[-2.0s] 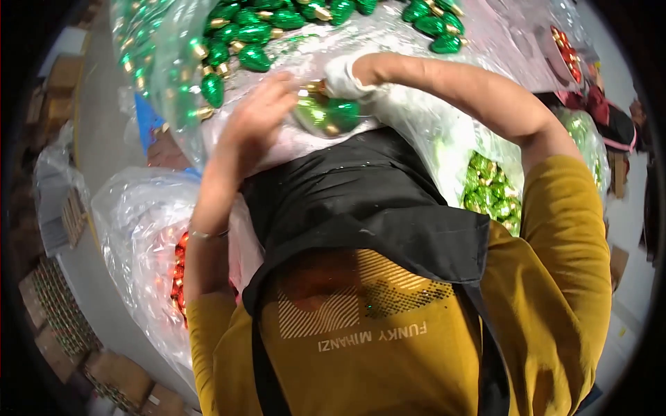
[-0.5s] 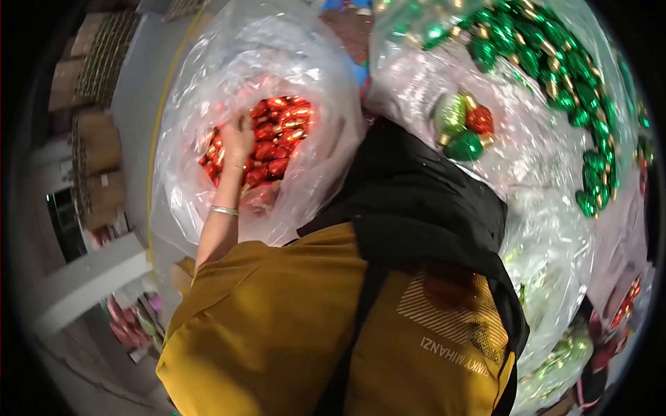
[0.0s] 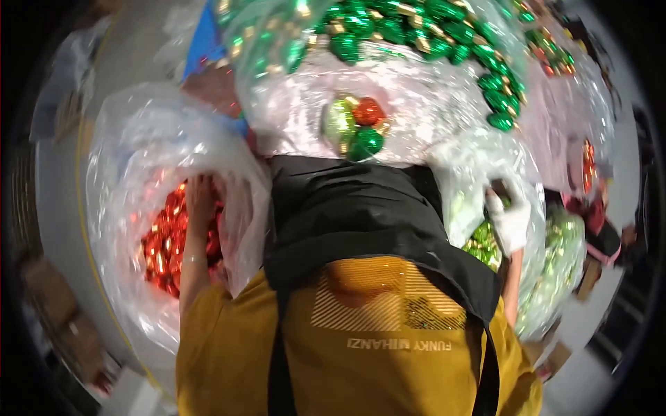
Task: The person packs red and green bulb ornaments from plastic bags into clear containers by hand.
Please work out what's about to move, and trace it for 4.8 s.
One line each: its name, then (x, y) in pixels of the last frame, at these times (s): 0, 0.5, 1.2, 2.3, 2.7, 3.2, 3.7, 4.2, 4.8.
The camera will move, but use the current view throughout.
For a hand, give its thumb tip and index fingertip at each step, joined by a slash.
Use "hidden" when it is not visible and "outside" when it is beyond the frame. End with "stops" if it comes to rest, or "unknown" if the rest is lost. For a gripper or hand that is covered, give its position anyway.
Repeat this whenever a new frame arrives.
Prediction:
clear plastic container: (354, 127) (354, 127) (354, 127) (354, 127) (354, 127) (354, 127) (354, 127) (354, 127) (388, 143)
red glitter bulb ornament: hidden hidden (374, 109) (381, 125) (383, 147) (398, 151) (396, 153) (394, 156) (385, 153)
dark green glitter bulb ornament: hidden hidden (446, 79) (392, 166) (431, 103) (398, 121) (413, 153) (415, 134) (413, 147)
lime green glitter bulb ornament: (501, 194) (490, 180) (466, 151) (424, 171) (457, 163) (448, 117) (436, 76) hidden hidden
left hand: (214, 187)/(213, 172) (209, 206)/(198, 196) (364, 120)/(373, 82) (386, 138)/(386, 127) (384, 154)/(380, 144) (394, 166)/(386, 155) (386, 171)/(394, 161) (378, 176)/(385, 161) (348, 156)/(366, 145)
right hand: (491, 188)/(493, 181) (421, 34)/(421, 32) (464, 117)/(433, 79) (445, 174)/(431, 150) (435, 140)/(424, 119) (431, 133)/(428, 116) (398, 126)/(389, 116) (428, 120)/(414, 104) (360, 126)/(352, 121)

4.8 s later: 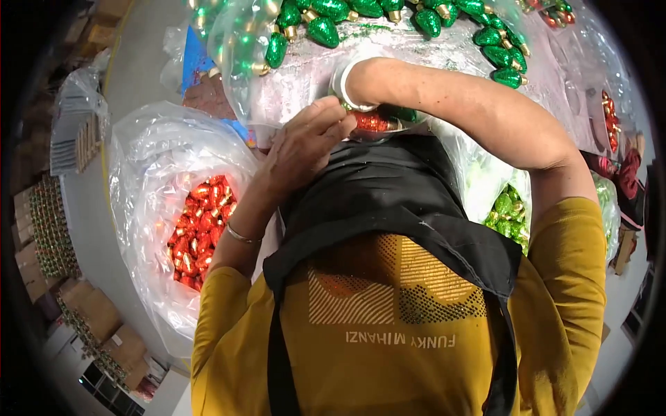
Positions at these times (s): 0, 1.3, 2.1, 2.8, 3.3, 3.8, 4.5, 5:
clear plastic container: (380, 114) (375, 103) (375, 99) (375, 99) (375, 99) (375, 99) (375, 99) (378, 94)
red glitter bulb ornament: (371, 123) (372, 109) stops
dark green glitter bulb ornament: (399, 112) hidden (378, 85) hidden hidden hidden hidden hidden
lime green glitter bulb ornament: hidden (425, 66) (401, 86) (393, 85) (389, 67) (394, 72) (400, 77) hidden
left hand: (334, 132)/(349, 119) (342, 125)/(362, 113) (363, 95)/(368, 81) (357, 90)/(354, 83) (354, 80)/(351, 77) (364, 77)/(365, 74) (367, 74)/(369, 74) (366, 76)/(378, 53)
right hand: (351, 103)/(344, 100) (378, 99)/(367, 86) (370, 36)/(377, 42) (384, 75)/(384, 64) (385, 71)/(391, 55) (399, 90)/(398, 77) (404, 82)/(402, 72) (410, 81)/(405, 71)

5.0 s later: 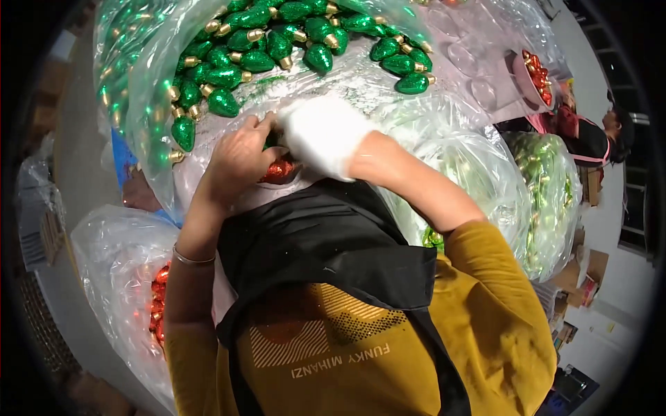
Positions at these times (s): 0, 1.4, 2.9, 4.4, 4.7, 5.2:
clear plastic container: (279, 158) (278, 142) stops
red glitter bulb ornament: hidden hidden (278, 114) (253, 116) (249, 131) (259, 104)
lime green glitter bulb ornament: hidden hidden (305, 113) (268, 134) (252, 123) (265, 137)
dark green glitter bulb ornament: hidden (435, 68) (363, 139) (333, 124) (312, 139) (302, 125)
left hand: (265, 142)/(272, 114) (185, 328)/(179, 321) (274, 126)/(274, 96) (250, 113)/(264, 93) (242, 116)/(254, 94) (259, 115)/(249, 101)
right hand: (305, 135)/(299, 125) (443, 48)/(448, 39) (315, 114)/(307, 88) (269, 119)/(272, 106) (264, 113)/(266, 97) (287, 138)/(290, 121)

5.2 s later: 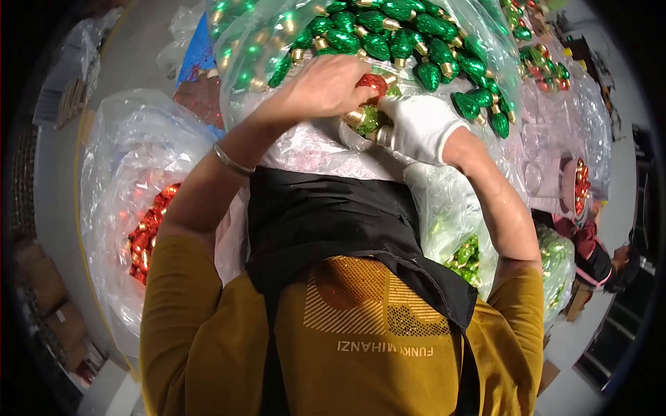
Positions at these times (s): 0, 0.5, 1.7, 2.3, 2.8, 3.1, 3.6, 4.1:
clear plastic container: (369, 116) (369, 116) (390, 132) (392, 125) (515, 120) (553, 74) (534, 56) hidden
red glitter bulb ornament: (370, 86) hidden (389, 98) (475, 91) (536, 95) (568, 70) hidden hidden
lime green glitter bulb ornament: (369, 119) (383, 141) (383, 141) (468, 124) (530, 116) (555, 66) (534, 47) hidden
dark green glitter bulb ornament: (410, 127) (403, 113) (406, 126) hidden hidden hidden hidden hidden
left hand: (368, 96)/(360, 79) (382, 123)/(393, 91) (375, 129)/(395, 96) (376, 127)/(396, 90) (360, 110)/(372, 77) (306, 118)/(311, 101) (295, 114)/(302, 103) (292, 125)/(299, 110)
right hand: (387, 130)/(393, 117) (421, 55)/(414, 59) (393, 167)/(410, 150) (391, 155)/(394, 141) (536, 144)/(540, 123) (559, 89)/(561, 85) (535, 57)/(534, 55) (562, 87)/(563, 83)

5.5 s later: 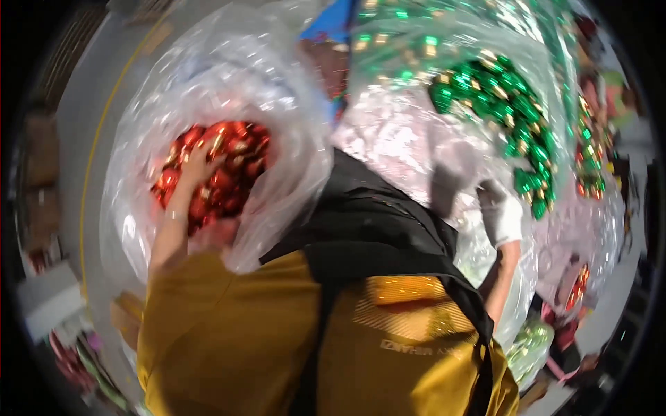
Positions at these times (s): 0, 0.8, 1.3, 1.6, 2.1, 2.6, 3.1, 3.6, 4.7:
clear plastic container: (456, 166) (472, 175) (472, 175) (472, 175) (472, 175) (472, 175) (457, 172) (453, 176) (460, 178)
red glitter bulb ornament: hidden (266, 124) (401, 183) (403, 191) (440, 114) (465, 155) (433, 157) stops
lime green glitter bulb ornament: hidden hidden hidden hidden (513, 290) (496, 161) (461, 191) stops
dark green glitter bulb ornament: hidden hidden hidden hidden hidden hidden (541, 177) (467, 168) hidden
left hand: (223, 155)/(215, 136) (254, 143)/(259, 113) (390, 197)/(397, 173) (413, 204)/(430, 190) (477, 153)/(496, 124) (472, 176)/(493, 154) (435, 186)/(450, 183) stops
right hand: (484, 192)/(485, 187) (493, 298)/(494, 297) (458, 280)/(463, 279) (458, 289)/(460, 286) (508, 286)/(513, 280) (545, 154)/(543, 153) (529, 181)/(519, 170) (473, 186)/(477, 179) (443, 159)/(441, 154)

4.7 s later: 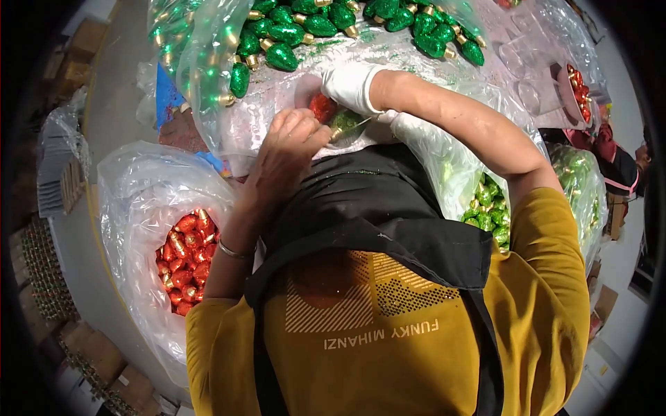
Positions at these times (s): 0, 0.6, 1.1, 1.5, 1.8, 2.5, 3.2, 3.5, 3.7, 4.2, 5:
clear plastic container: (333, 112) (345, 121) (331, 108) (339, 97) (337, 105) (337, 105) (337, 105) (337, 105) (337, 105) (337, 105) (336, 120)
red glitter bulb ornament: (323, 107) (323, 107) (309, 107) (316, 97) (322, 88) (322, 88) hidden hidden hidden hidden hidden
lime green glitter bulb ornament: (344, 124) (344, 124) (333, 124) (338, 110) (337, 114) (337, 114) (337, 114) (337, 114) (337, 114) hidden hidden
red glitter bulb ornament: hidden hidden hidden hidden hidden hidden (338, 68) (322, 95) (338, 90) (355, 115) (356, 129)
dark green glitter bulb ornament: hidden hidden hidden hidden hidden (373, 5) (401, 78) (387, 74) (384, 73) (356, 76) (294, 122)
lime green glitter bulb ornament: hidden hidden hidden hidden (493, 184) (405, 53) (428, 136) (418, 137) (408, 137) (423, 123) (382, 107)
left hand: (314, 143)/(326, 128) (298, 124)/(309, 112) (311, 112)/(330, 101) (313, 99)/(340, 84) (163, 221)/(166, 223) (226, 262)/(219, 258) (339, 89)/(330, 54) (344, 91)/(337, 84) (361, 96)/(352, 86) (357, 127)/(342, 119) (348, 156)/(342, 133)
right hand: (330, 100)/(326, 97) (348, 110)/(340, 105) (490, 212)/(493, 212) (467, 196)/(475, 182) (508, 157)/(498, 146) (379, 34)/(377, 25) (399, 118)/(396, 90) (386, 108)/(387, 88) (379, 109)/(382, 92) (380, 104)/(380, 89) (328, 119)/(323, 124)

